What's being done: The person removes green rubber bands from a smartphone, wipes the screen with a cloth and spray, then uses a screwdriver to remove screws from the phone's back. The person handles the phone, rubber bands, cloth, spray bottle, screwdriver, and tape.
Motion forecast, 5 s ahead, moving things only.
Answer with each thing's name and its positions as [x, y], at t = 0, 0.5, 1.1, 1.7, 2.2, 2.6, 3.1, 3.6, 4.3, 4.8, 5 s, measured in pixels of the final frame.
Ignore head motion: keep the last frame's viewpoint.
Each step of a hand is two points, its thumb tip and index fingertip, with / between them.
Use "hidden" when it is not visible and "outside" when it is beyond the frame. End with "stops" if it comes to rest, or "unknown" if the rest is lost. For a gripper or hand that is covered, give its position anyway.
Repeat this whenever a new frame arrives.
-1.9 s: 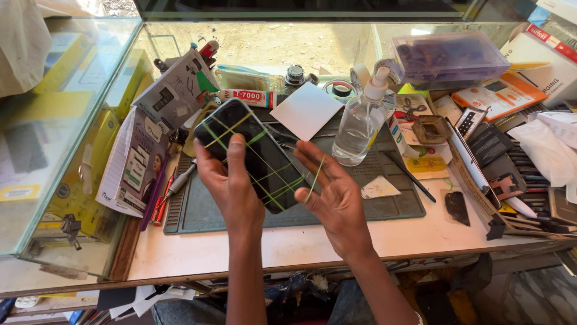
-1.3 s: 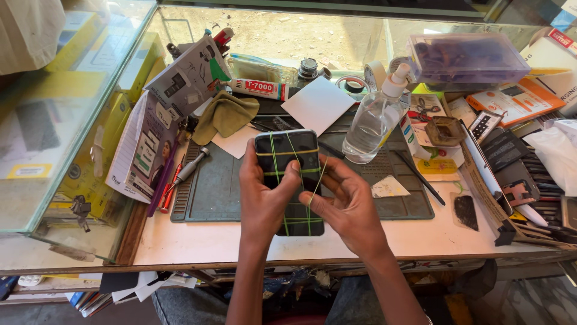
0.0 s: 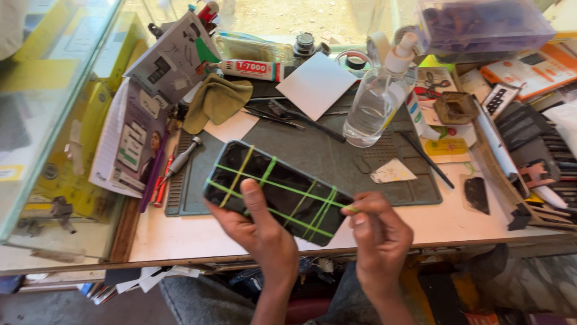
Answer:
black smartphone: [276, 192] [317, 234] [282, 227] [285, 233] [282, 215] [287, 220] [292, 220] [259, 220] [283, 246] [293, 254] [296, 258]
green rubber band: [293, 190] [374, 184] [357, 174] [339, 163] stops
green rubber band: [275, 212] [314, 255] [272, 243] [300, 230] [290, 198] [295, 200] [304, 198] [285, 184] [345, 160] [350, 174] [350, 174]
green rubber band: [320, 214] [341, 275] [330, 237] [277, 199] hidden hidden hidden [234, 193] [278, 207] [291, 218] [296, 225]
thin olive rubber band: [299, 204] [333, 248] [303, 230] [285, 221] hidden hidden hidden [261, 208] [282, 234] [294, 244] [298, 250]
yellow rubber band: [237, 176] [297, 197] [231, 220] [289, 277] hidden hidden hidden [298, 253] [303, 288] [303, 303] [309, 309]
green rubber band: [266, 175] [312, 214] [257, 225] [288, 260] hidden hidden hidden [283, 240] [296, 271] [295, 285] [298, 295]
left hand: [251, 181]/[235, 172] [301, 206]/[288, 194] [223, 250]/[241, 212] [241, 183]/[312, 188] [253, 215]/[293, 173] [256, 219]/[296, 180] [309, 217]/[310, 220] [237, 191]/[263, 174] [257, 200]/[284, 177] [269, 197]/[288, 181] [277, 207]/[292, 194]
right hand: [357, 212]/[348, 211] [371, 195]/[370, 180] [326, 241]/[324, 204] [284, 198]/[299, 154] [297, 204]/[304, 196] [306, 210]/[307, 207] [334, 173]/[335, 195] [317, 198]/[317, 211] [331, 168]/[336, 170] [311, 223]/[307, 207] [308, 229]/[308, 217]

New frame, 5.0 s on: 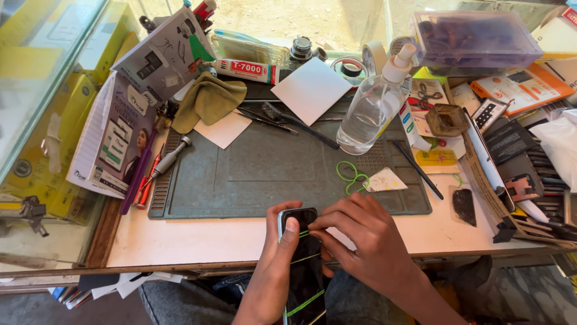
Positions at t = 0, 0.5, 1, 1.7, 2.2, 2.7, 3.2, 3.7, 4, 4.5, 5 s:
black smartphone: [304, 266] [292, 271] [308, 272] [281, 270] [279, 238] [274, 235] [278, 247] [304, 264] [316, 277] [286, 243] [284, 227]
green rubber band: [305, 233] [302, 246] [312, 235] [363, 197] [359, 197] stops
thin olive rubber band: [306, 258] [294, 271] [311, 273] [284, 261] [268, 220] [268, 234] [289, 206] [292, 205] [343, 171] hidden hidden
yellow rubber band: [316, 318] hidden hidden outside [284, 278] [270, 278] [275, 290] [285, 287] [291, 286] [301, 284] [303, 263]
green rubber band: [306, 303] [296, 317] [297, 318] [274, 304] [282, 257] [270, 255] [276, 269] [301, 299] [316, 315] [294, 263] [295, 245]
left hand: [288, 214]/[299, 201] [279, 225]/[295, 216] [302, 223]/[324, 212] [272, 209]/[305, 212] [242, 180]/[280, 173] [237, 174]/[277, 168] [253, 182]/[295, 184] [307, 237]/[312, 208] [314, 248]/[322, 202] [251, 194]/[282, 167] [230, 184]/[272, 160]
right hand: [315, 237]/[317, 226] [322, 247]/[323, 242] [312, 218]/[313, 211] [365, 188]/[367, 178] [287, 225]/[290, 212] [292, 248]/[288, 234] [324, 195]/[325, 187] [307, 193]/[305, 183] [329, 176]/[330, 169] [350, 182]/[354, 165] [327, 216]/[326, 197]

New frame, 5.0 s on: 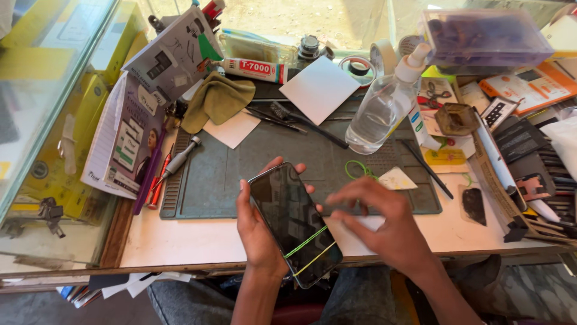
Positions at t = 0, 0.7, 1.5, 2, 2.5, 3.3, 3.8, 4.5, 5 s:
black smartphone: [295, 224] [293, 223] [294, 225] [280, 215] [281, 215] [282, 215] [284, 214] [292, 216] [286, 211]
yellow rubber band: [315, 259] [306, 266] [314, 265] [319, 272] [371, 196] stops
green rubber band: [306, 242] [302, 244] [304, 244] [300, 228] [299, 228] [295, 240] [292, 241] [299, 238] [308, 232]
left hand: [241, 182]/[282, 158] [243, 179]/[282, 157] [240, 179]/[281, 158] [208, 204]/[239, 162] [210, 204]/[240, 163] [230, 183]/[265, 156] [230, 179]/[265, 156] [237, 173]/[273, 153] [222, 180]/[257, 153]
right hand: [336, 213]/[336, 195] [321, 258]/[324, 249] [339, 259]/[341, 250] [329, 268]/[333, 266] [367, 200]/[373, 195] [310, 232]/[306, 220] [316, 231]/[312, 220] [322, 232]/[324, 224] [345, 231]/[348, 223]

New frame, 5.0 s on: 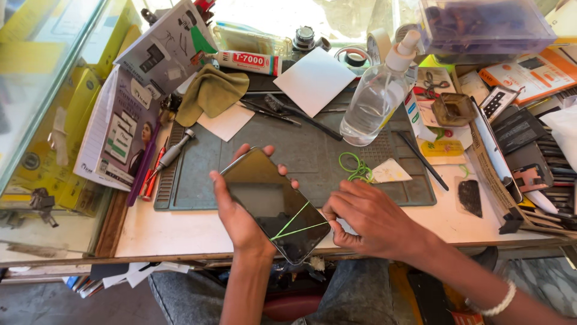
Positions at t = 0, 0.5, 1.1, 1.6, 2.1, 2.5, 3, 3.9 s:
black smartphone: [274, 205] [240, 197] [259, 166] [265, 172] stops
green rubber band: [299, 226] [333, 231] [386, 203] hidden hidden hidden hidden hidden
bunch of green rubber bands: hidden hidden hidden [358, 177] [351, 164] [358, 174] [338, 187] [272, 186]
left hand: [212, 174]/[248, 147] [166, 215]/[185, 166] [189, 160]/[221, 136] [247, 161]/[219, 142] [265, 169]/[235, 151] [288, 177]/[257, 145] [322, 189]/[319, 186] [282, 198]/[268, 168]
right hand: [336, 225]/[339, 217] [338, 228]/[343, 226] [394, 195]/[399, 191] [377, 165]/[369, 156] [342, 167]/[348, 162] [360, 153]/[357, 152] [351, 181]/[346, 177] [360, 178]/[363, 170]

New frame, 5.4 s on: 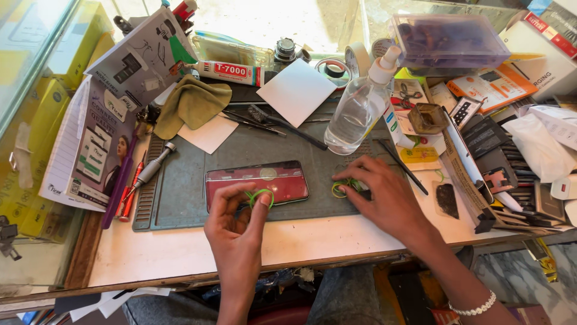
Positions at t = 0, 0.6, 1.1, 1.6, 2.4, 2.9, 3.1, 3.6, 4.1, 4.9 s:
yellow rubber band: hidden [342, 177] [318, 199] [389, 166] hidden hidden hidden hidden [352, 217] hidden
bunch of green rubber bands: [260, 198] [286, 191] [303, 205] [274, 200] [277, 198] [282, 195] [288, 196] [312, 193] [343, 209] [385, 196]
left hand: [266, 198]/[256, 189] [300, 205]/[289, 181] [309, 221]/[301, 188] [281, 204]/[274, 186] [284, 203]/[280, 190] [283, 203]/[282, 186] [272, 198]/[282, 178] [309, 203]/[307, 179] [346, 220]/[343, 187] [363, 211]/[356, 173]
right hand: [343, 189]/[340, 178] [353, 183]/[348, 179] [328, 203]/[321, 198] [396, 170]/[398, 163] [351, 171]/[355, 166] [370, 194]/[375, 184] [370, 199]/[371, 190] [367, 210]/[380, 203] [344, 230]/[365, 177] [395, 192]/[392, 188]

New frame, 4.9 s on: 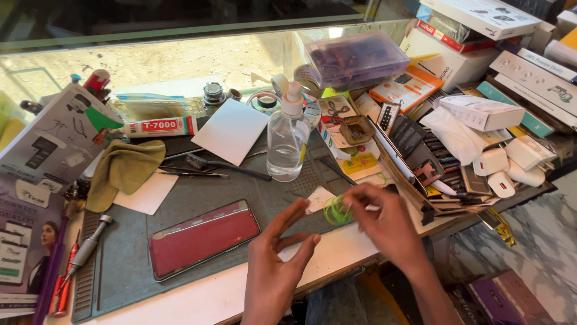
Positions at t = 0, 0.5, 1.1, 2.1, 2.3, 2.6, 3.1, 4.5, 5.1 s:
black smartphone: [205, 239] [205, 239] [205, 239] [205, 239] [205, 239] [205, 239] [205, 239] [219, 232] [218, 231]
olive green cloth: [124, 170] [124, 170] [124, 170] [124, 170] [124, 170] [124, 170] [134, 162] [266, 201] [213, 219]
bunch of green rubber bands: [338, 210] [357, 156] stops
purple toothbrush: [54, 266] [54, 266] [54, 266] [67, 231] [71, 230] [61, 228] hidden [59, 278] [59, 278]
left hand: [315, 233]/[301, 198] [186, 323]/[173, 311] [224, 255]/[183, 200] [86, 234]/[50, 233] [75, 239]/[51, 226] [72, 231]/[44, 203] [105, 163]/[98, 143] [213, 266]/[155, 220] [213, 273]/[163, 218]
right hand: [346, 204]/[344, 200] [349, 167]/[358, 153] [298, 229]/[308, 206] [297, 234]/[303, 221] [297, 234]/[302, 222] [298, 238]/[301, 226] [302, 235]/[305, 225] [270, 213]/[266, 202] [224, 228]/[204, 210]

